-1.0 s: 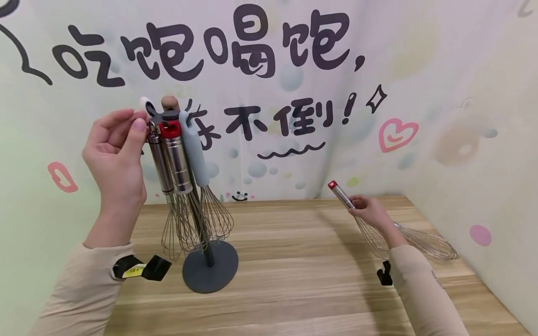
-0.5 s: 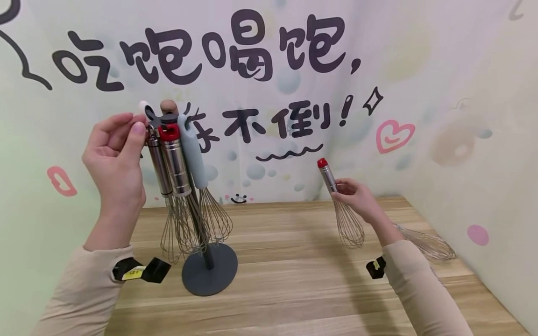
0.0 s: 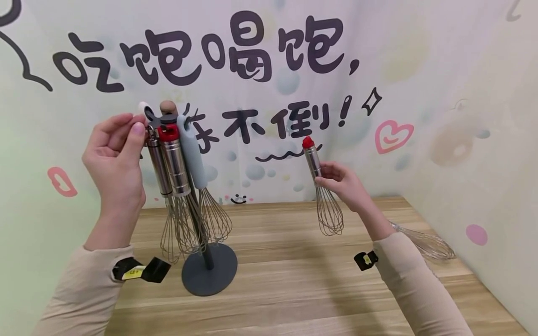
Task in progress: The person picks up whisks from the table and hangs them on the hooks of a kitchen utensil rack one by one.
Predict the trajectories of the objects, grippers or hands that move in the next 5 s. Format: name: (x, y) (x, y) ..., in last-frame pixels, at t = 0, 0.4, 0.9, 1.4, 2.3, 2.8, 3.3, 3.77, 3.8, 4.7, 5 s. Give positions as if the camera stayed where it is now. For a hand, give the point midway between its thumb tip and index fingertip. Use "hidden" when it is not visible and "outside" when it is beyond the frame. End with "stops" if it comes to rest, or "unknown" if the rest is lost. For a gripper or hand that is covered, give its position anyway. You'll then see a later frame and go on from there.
steel whisk with red tip: (321, 186) (312, 177) (291, 174) (276, 179) (265, 178) (261, 179) (257, 178) (245, 174) (244, 174) (227, 165) (223, 165)
left hand: (138, 119) (137, 118) (138, 120) (138, 120) (135, 118) (130, 116) (122, 114) stops
right hand: (315, 173) (308, 164) (285, 160) (270, 166) (260, 165) (256, 165) (252, 164) (238, 161) (237, 161) (218, 151) (215, 151)

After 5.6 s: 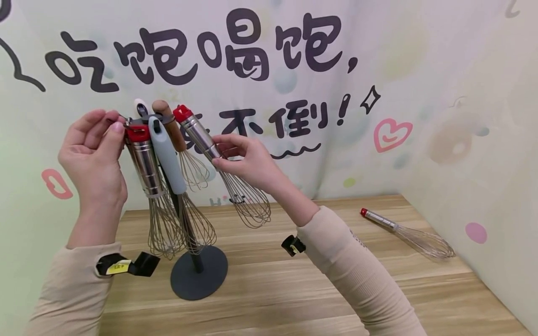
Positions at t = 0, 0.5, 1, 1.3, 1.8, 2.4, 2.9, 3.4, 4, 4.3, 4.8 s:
steel whisk with red tip: (220, 165) (222, 166) (222, 169) (216, 172) (206, 176) (201, 178) (200, 178) (200, 179) (194, 181) stops
right hand: (213, 152) (212, 152) (210, 155) (205, 159) (198, 164) (194, 167) (194, 167) (197, 167) (213, 164) (225, 161) (249, 156)

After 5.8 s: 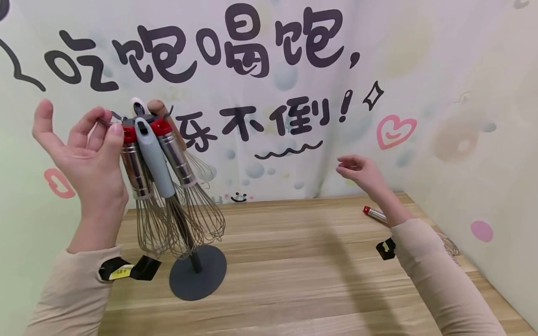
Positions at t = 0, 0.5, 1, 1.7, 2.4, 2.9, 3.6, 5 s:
steel whisk with red tip: (383, 218) (383, 218) (383, 218) (405, 228) (404, 229) (403, 230) (397, 231) (339, 189)
right hand: (336, 164) (367, 181) (389, 202) (392, 219) (391, 222) (388, 222) (382, 222) (341, 173)

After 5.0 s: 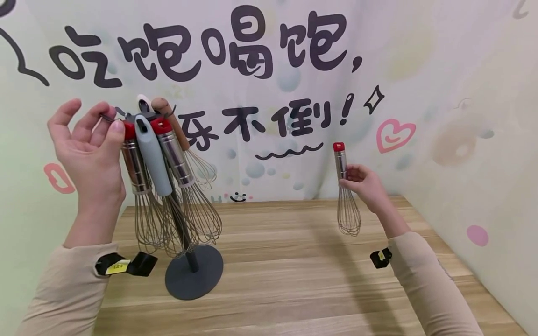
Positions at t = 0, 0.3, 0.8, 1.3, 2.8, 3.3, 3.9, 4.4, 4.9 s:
steel whisk with red tip: (345, 189) (334, 182) (318, 169) (306, 162) (252, 154) (237, 150) (223, 148) (218, 148) (209, 157)
right hand: (341, 175) (331, 169) (318, 157) (303, 150) (244, 142) (227, 141) (212, 138) (206, 142) (198, 150)

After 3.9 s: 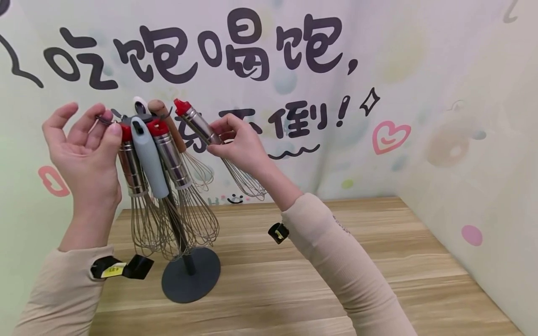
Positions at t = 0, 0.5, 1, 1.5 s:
steel whisk with red tip: (220, 149) (214, 150) (205, 159) (195, 165)
right hand: (209, 140) (203, 144) (195, 152) (187, 156)

